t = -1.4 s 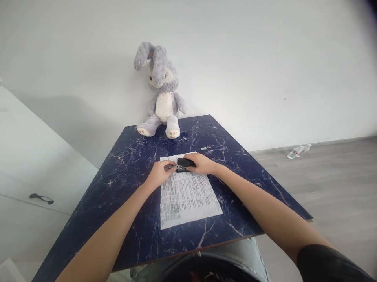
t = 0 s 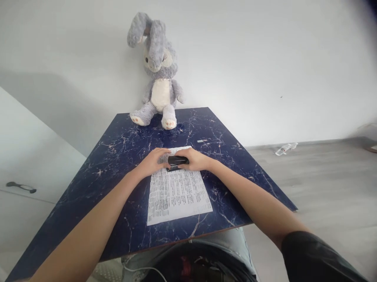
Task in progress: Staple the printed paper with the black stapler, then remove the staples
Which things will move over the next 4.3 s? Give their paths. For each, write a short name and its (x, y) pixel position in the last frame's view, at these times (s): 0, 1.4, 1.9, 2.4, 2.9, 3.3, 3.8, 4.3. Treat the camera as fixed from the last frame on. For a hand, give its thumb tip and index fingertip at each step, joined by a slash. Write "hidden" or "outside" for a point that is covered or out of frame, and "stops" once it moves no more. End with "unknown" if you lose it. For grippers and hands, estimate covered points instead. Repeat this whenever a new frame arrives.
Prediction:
black stapler: (177, 163) (199, 160) (195, 163) (194, 164) (191, 163) (195, 165) (198, 166) (192, 168)
printed paper sheet: (177, 186) (166, 178) (163, 179) stops
left hand: (172, 166)/(173, 154) (175, 163)/(179, 154) (184, 175)/(188, 162) (183, 174)/(185, 164) (187, 176)/(190, 163) (178, 172)/(183, 160) stops
right hand: (180, 166)/(176, 163) (202, 164)/(199, 163) (198, 167)/(195, 165) (196, 168)/(193, 167) (182, 168)/(186, 167) (180, 156)/(193, 162) (185, 155)/(193, 161) (181, 158)/(192, 164)

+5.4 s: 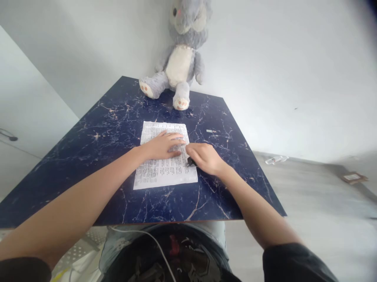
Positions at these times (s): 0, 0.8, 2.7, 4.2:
black stapler: (193, 161) (168, 137) (153, 145) (184, 145)
printed paper sheet: (166, 154) (183, 167) stops
left hand: (182, 153)/(187, 144) (147, 111)/(152, 118) unknown
right hand: (186, 150)/(188, 159) (169, 143)/(174, 140) (154, 130)/(149, 118) (190, 154)/(183, 146)

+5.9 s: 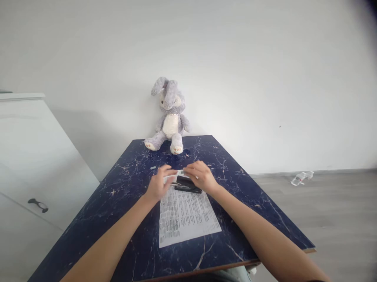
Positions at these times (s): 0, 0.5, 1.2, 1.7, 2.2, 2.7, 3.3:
silver staple strip: (153, 168) (152, 171) (166, 167) (168, 176) hidden hidden hidden
silver staple strip: (181, 172) (208, 165) stops
left hand: (170, 175)/(170, 166) (154, 171)/(155, 172) (169, 170)/(169, 167) (175, 175)/(172, 177) (174, 180)/(177, 178) (178, 185)/(178, 184) (177, 189)/(178, 187)
right hand: (187, 173)/(183, 170) (207, 164)/(206, 160) (185, 190)/(185, 184) stops

